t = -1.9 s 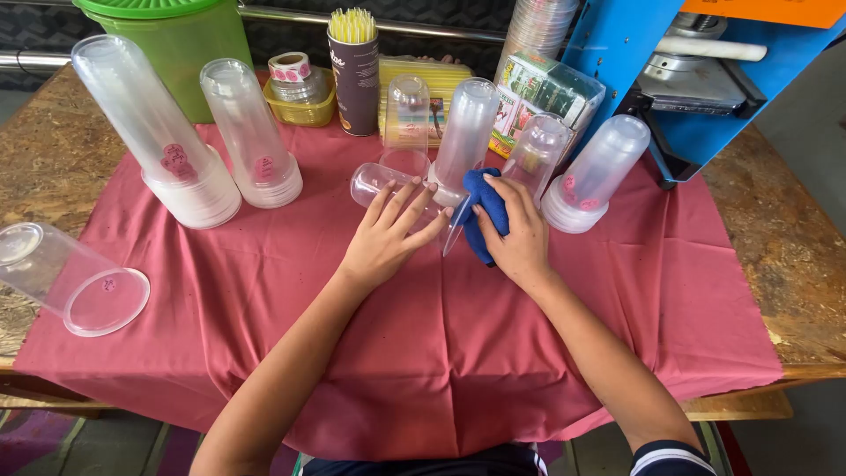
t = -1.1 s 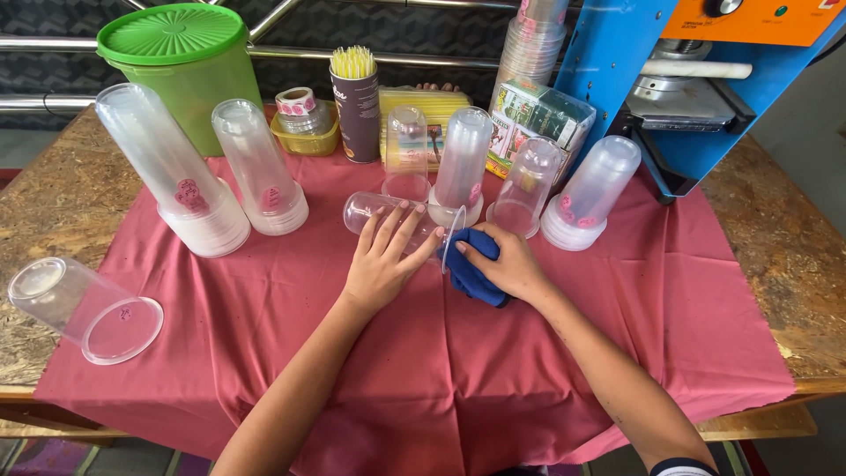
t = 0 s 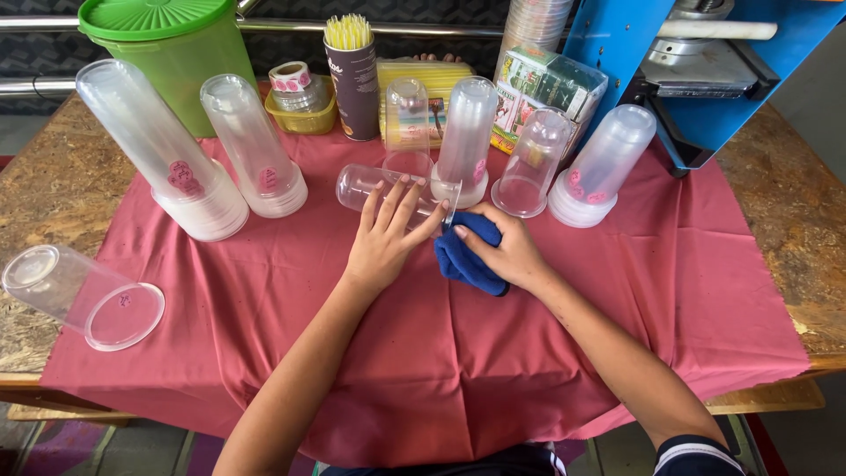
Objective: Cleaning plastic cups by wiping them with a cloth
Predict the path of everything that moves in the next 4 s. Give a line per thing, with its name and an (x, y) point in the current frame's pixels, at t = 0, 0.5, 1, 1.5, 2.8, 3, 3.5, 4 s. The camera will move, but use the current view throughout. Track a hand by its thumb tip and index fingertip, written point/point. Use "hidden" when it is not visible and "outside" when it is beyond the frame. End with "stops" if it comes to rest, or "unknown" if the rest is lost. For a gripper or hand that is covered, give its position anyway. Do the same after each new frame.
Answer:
blue cloth: (465, 255) (480, 238) (484, 231) (466, 244) (490, 223) (494, 220) (485, 227) (481, 235)
clear plastic cup with pink sticker: (397, 198) (405, 207) (404, 207) (383, 197) (404, 209) stops
left hand: (425, 219)/(449, 203) (436, 232)/(452, 211) (439, 230)/(455, 208) (424, 213)/(430, 190) (436, 226)/(459, 214) (440, 232)/(462, 219) (440, 237)/(455, 213) (441, 234)/(452, 210)
right hand: (455, 229)/(457, 218) (470, 211)/(475, 196) (476, 201)/(484, 191) (457, 225)/(464, 207) (485, 199)/(498, 179) (489, 194)/(501, 176) (478, 201)/(489, 184) (465, 213)/(473, 194)

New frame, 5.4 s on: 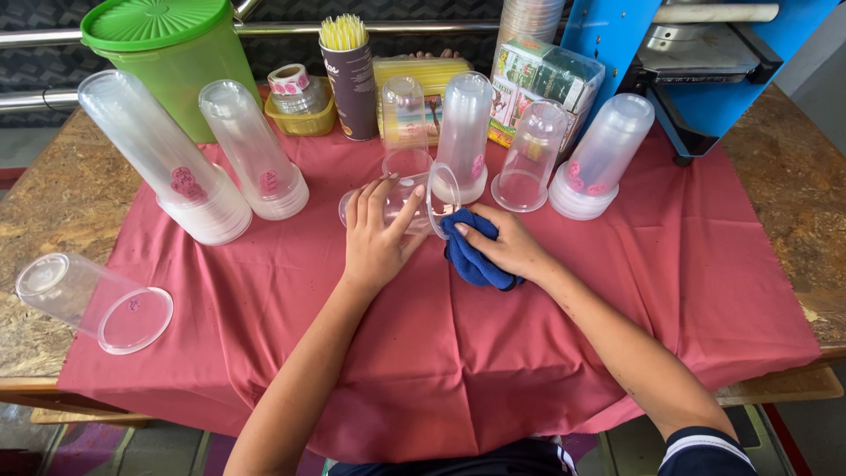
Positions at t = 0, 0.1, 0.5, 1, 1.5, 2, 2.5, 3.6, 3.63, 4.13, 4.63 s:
blue cloth: (473, 253) (473, 250) (457, 268) (453, 265) (451, 269) (451, 268) (448, 265) (440, 262) (440, 262) (464, 259) (464, 259)
clear plastic cup with pink sticker: (399, 206) (401, 205) (378, 187) (374, 196) (376, 195) (376, 197) (366, 197) (365, 191) (361, 188) (330, 134) (287, 128)
left hand: (433, 222)/(425, 187) (429, 221)/(418, 184) (401, 204)/(354, 168) (337, 194)/(354, 172) (336, 197)/(362, 170) (337, 200)/(356, 178) (319, 202)/(353, 177) (326, 206)/(317, 171) (322, 207)/(313, 170) (351, 195)/(286, 161) (348, 196)/(312, 176)
right hand: (452, 225)/(451, 224) (453, 226)/(451, 223) (439, 260)/(447, 240) (441, 244)/(446, 237) (438, 248)/(441, 239) (435, 250)/(442, 239) (430, 255)/(439, 235) (425, 250)/(423, 212) (425, 240)/(422, 206) (344, 79)/(350, 66) unknown

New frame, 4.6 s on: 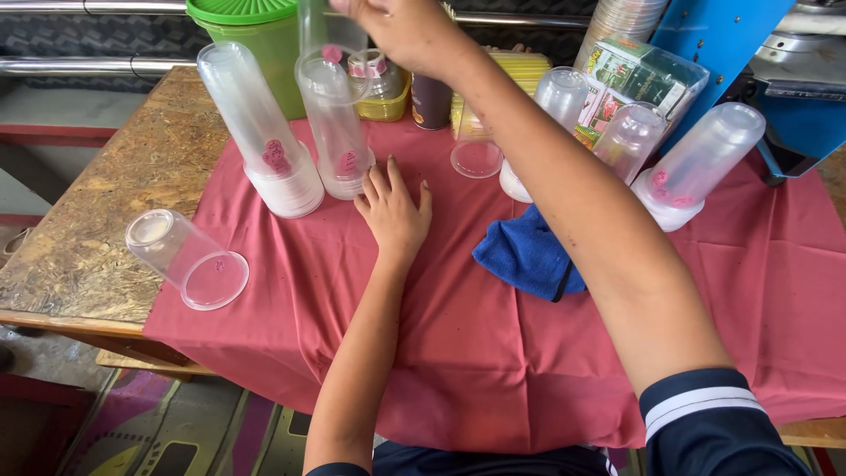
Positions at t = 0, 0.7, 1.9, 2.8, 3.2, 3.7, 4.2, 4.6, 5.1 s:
clear plastic cup with pink sticker: (379, 110) (322, 98) (334, 119) stops
clear plastic cup with pink sticker: (477, 139) (477, 139) (477, 139) (470, 82) (516, 118) (472, 140) (468, 182) (474, 190) (499, 216)
left hand: (423, 183)/(390, 160) (416, 183)/(396, 175) (511, 203)/(483, 173) (487, 128)/(440, 96) (494, 151)/(471, 106) (474, 153)/(462, 107) (427, 147)/(471, 153) (452, 155)/(489, 169) (480, 169)/(520, 195)

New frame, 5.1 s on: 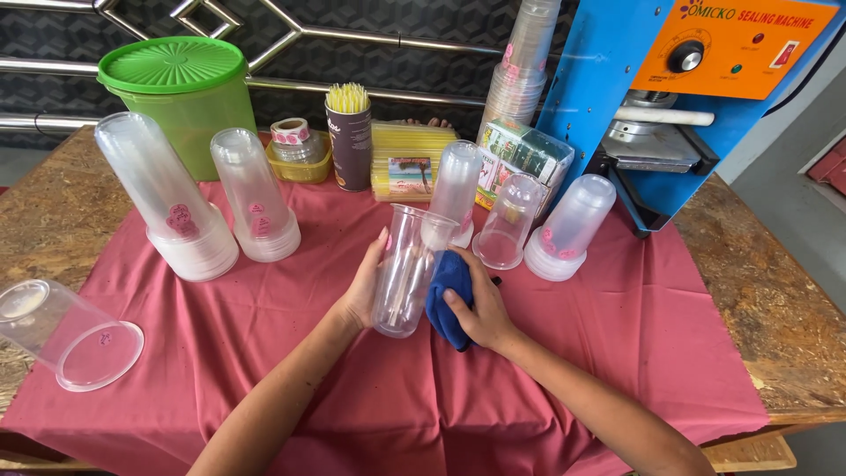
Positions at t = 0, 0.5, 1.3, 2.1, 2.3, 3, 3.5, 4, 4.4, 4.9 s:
blue cloth: (449, 299) (450, 296) (421, 323) (413, 321) (425, 304) (413, 324) (440, 283) (439, 288) (431, 294) (414, 310)
clear plastic cup with pink sticker: (408, 271) (408, 266) (423, 272) (406, 275) (407, 275) (395, 279) (399, 291) (400, 288) (394, 289) (374, 252)
left hand: (388, 229)/(427, 251) (391, 236)/(415, 255) (399, 239)/(420, 249) (388, 240)/(420, 245) (396, 246)/(418, 252) (378, 242)/(411, 247) (398, 248)/(412, 250) (402, 250)/(412, 245) (384, 235)/(408, 243) (349, 223)/(357, 222)
right hand: (447, 290)/(452, 245) (452, 283)/(456, 248) (413, 350)/(402, 310) (403, 328)/(398, 295) (415, 313)/(414, 278) (405, 336)/(394, 301) (435, 281)/(436, 246) (433, 283)/(433, 247) (426, 292)/(425, 256) (411, 312)/(402, 278)

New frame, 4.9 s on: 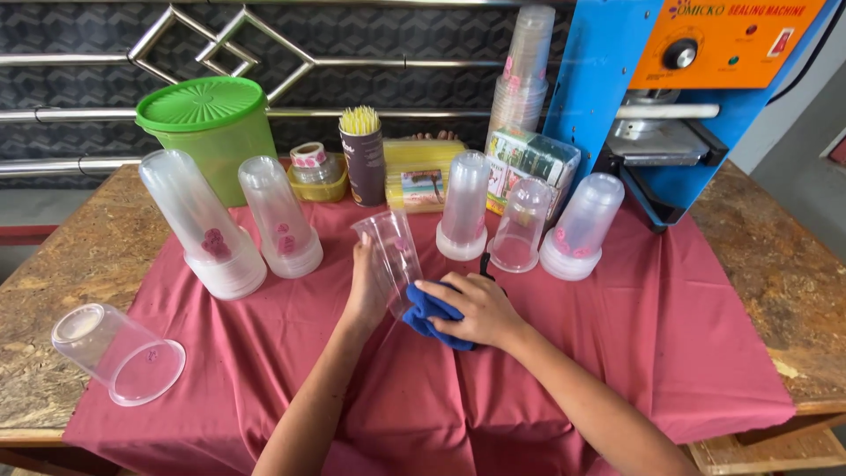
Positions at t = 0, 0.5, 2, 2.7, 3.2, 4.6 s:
blue cloth: (434, 315) (460, 280) (444, 308) (457, 286) (474, 266) (455, 289)
clear plastic cup with pink sticker: (393, 262) (403, 239) (430, 245) (418, 243) stops
left hand: (367, 236)/(375, 235) (416, 264)/(366, 225) (436, 284)/(425, 240) (418, 266)/(401, 229) (425, 274)/(413, 234) (424, 284)/(431, 243)
right hand: (430, 315)/(420, 283) (453, 273)/(460, 238) (434, 305)/(432, 267) (448, 286)/(448, 251) (466, 263)/(474, 230) (446, 287)/(447, 253)

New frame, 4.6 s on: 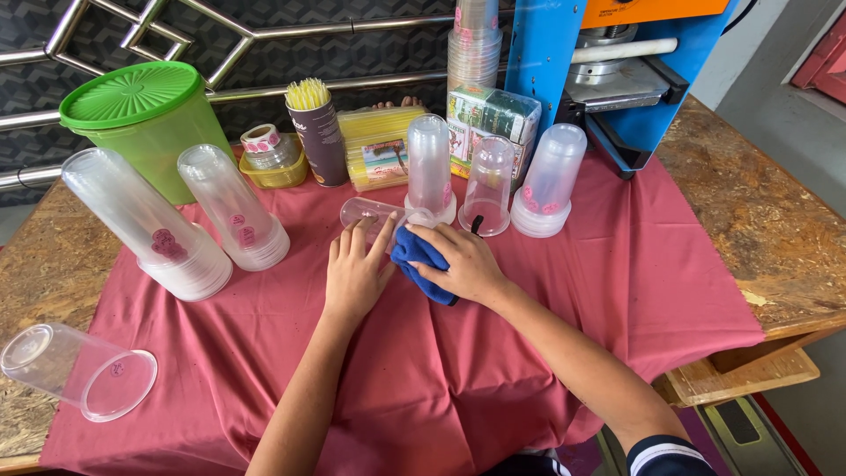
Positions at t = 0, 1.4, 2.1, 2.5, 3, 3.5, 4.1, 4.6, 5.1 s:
clear plastic cup with pink sticker: (383, 225) (343, 223) (341, 222) (343, 222) (341, 224) (336, 226) (338, 230) (338, 230) (345, 232)
left hand: (393, 261)/(393, 218) (303, 218)/(309, 217) (300, 226)/(311, 220) (308, 226)/(310, 222) (297, 226)/(316, 227) (292, 229)/(330, 219) (296, 227)/(334, 218) (297, 227)/(311, 215) (307, 224)/(319, 216)
right hand: (411, 262)/(407, 226) (422, 249)/(427, 219) (419, 252)/(420, 223) (415, 259)/(414, 226) (419, 252)/(411, 223) (417, 252)/(410, 224) (418, 252)/(413, 222) (410, 261)/(409, 223) (402, 289)/(402, 231)

